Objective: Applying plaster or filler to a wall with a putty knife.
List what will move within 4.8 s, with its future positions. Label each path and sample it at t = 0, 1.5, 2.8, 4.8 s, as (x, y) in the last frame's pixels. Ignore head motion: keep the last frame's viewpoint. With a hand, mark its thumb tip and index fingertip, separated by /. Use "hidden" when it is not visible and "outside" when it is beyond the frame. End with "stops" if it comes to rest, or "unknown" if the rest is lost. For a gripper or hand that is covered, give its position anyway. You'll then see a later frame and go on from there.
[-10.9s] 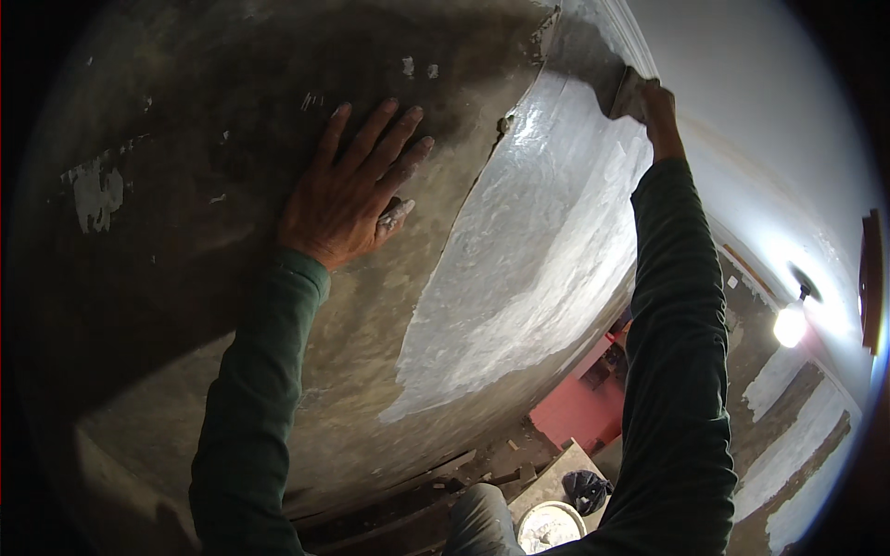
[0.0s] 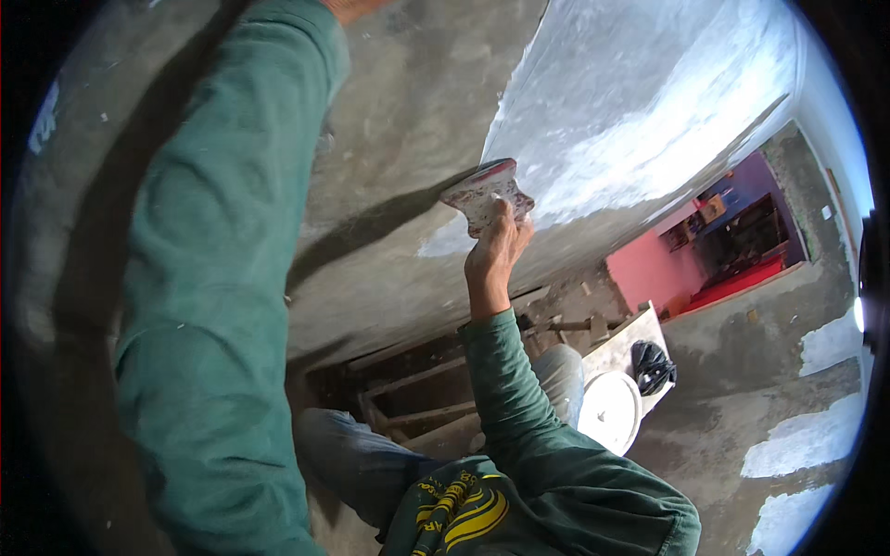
putty knife: (487, 195) hidden outside (453, 204)

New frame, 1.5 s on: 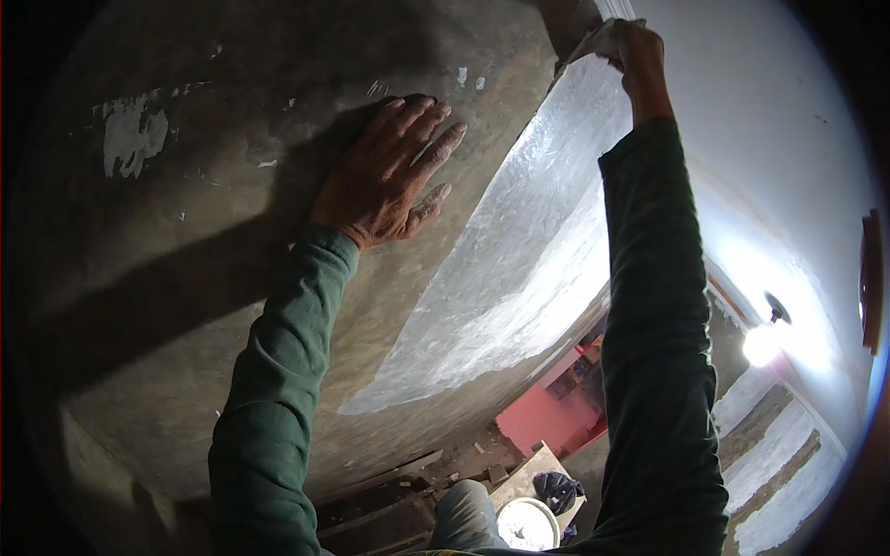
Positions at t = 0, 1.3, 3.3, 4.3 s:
putty knife: (601, 42) (511, 165) (378, 368) (508, 150)
left hand: (437, 190)/(462, 124) (363, 186)/(401, 130) (375, 173)/(406, 125) (375, 200)/(404, 136)
right hand: (611, 18)/(603, 25) (520, 184)/(515, 160) (388, 370)/(380, 371) (533, 134)/(522, 141)

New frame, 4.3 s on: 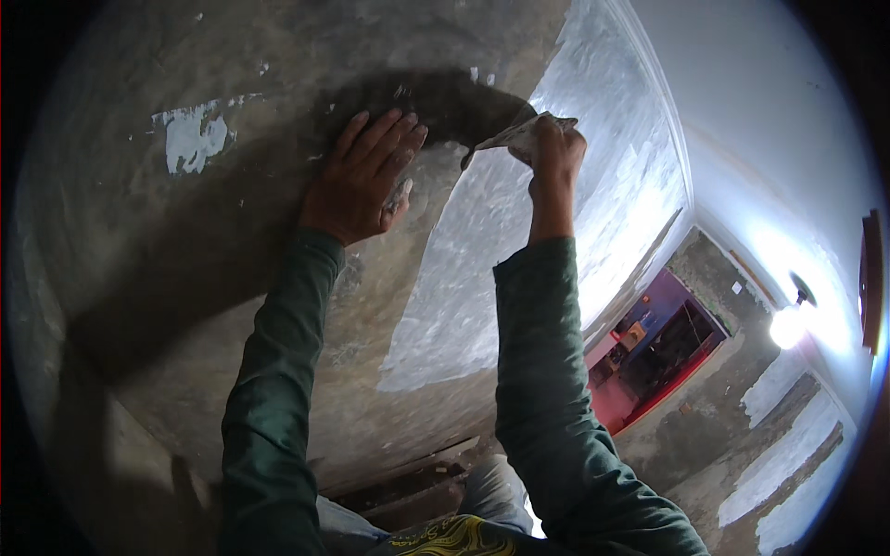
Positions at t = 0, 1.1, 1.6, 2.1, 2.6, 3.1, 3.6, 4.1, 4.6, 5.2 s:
putty knife: (520, 136) (494, 131) (429, 294) (599, 56) outside (488, 138) (569, 42) (444, 236) (594, 2) (612, 48)
left hand: (402, 186)/(423, 130) (398, 186)/(420, 130) (401, 168)/(431, 121) (384, 185)/(409, 133) stops
right hand: (540, 120)/(533, 127) (512, 154)/(505, 140) (435, 311)/(431, 292) (617, 56)/(610, 47) outside (493, 170)/(492, 148) (581, 51)/(570, 31) (465, 244)/(445, 238) outside (616, 38)/(622, 41)

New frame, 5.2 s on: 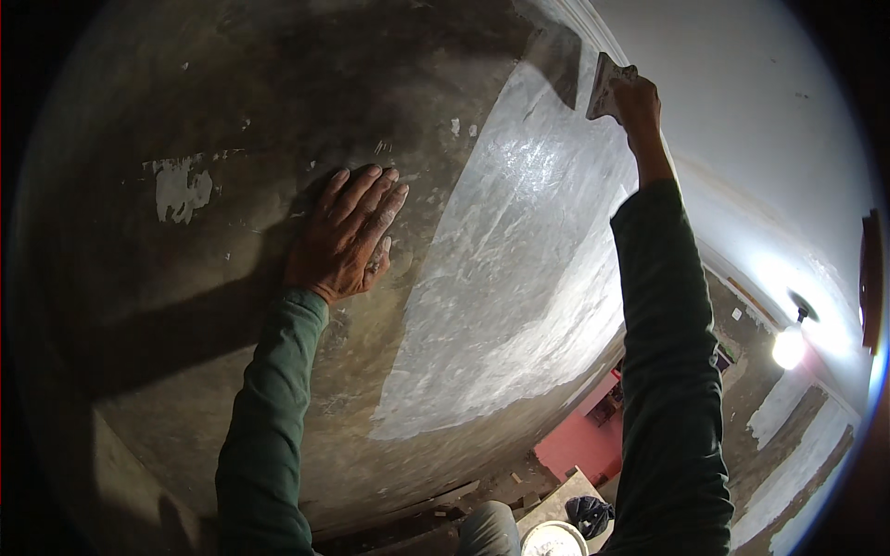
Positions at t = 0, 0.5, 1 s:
putty knife: (605, 88) (548, 22) (564, 96)
right hand: (608, 77)/(615, 79) outside (570, 107)/(561, 86)

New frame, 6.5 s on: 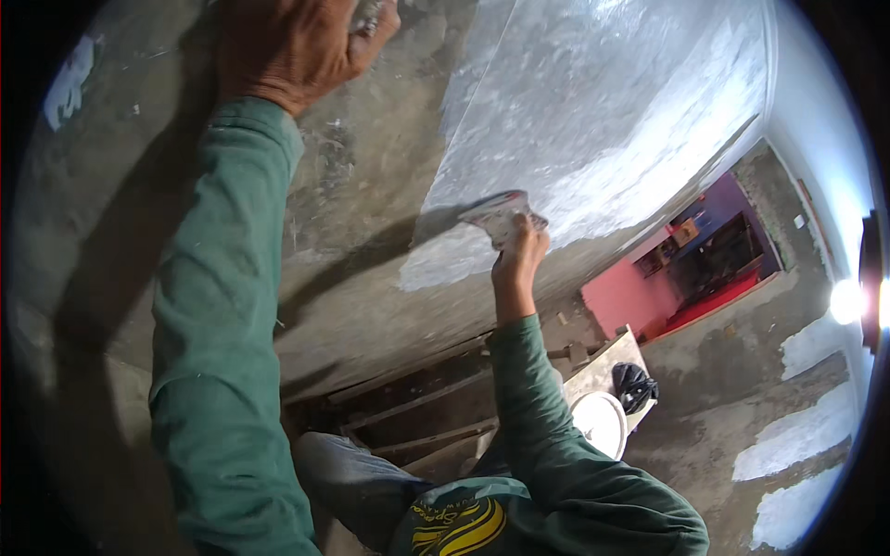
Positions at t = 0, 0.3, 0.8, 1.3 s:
putty knife: (501, 215) (587, 62) hidden outside
left hand: outside outside (386, 8)/outside outside
right hand: (523, 218)/(514, 223) (628, 58)/(612, 67) unknown

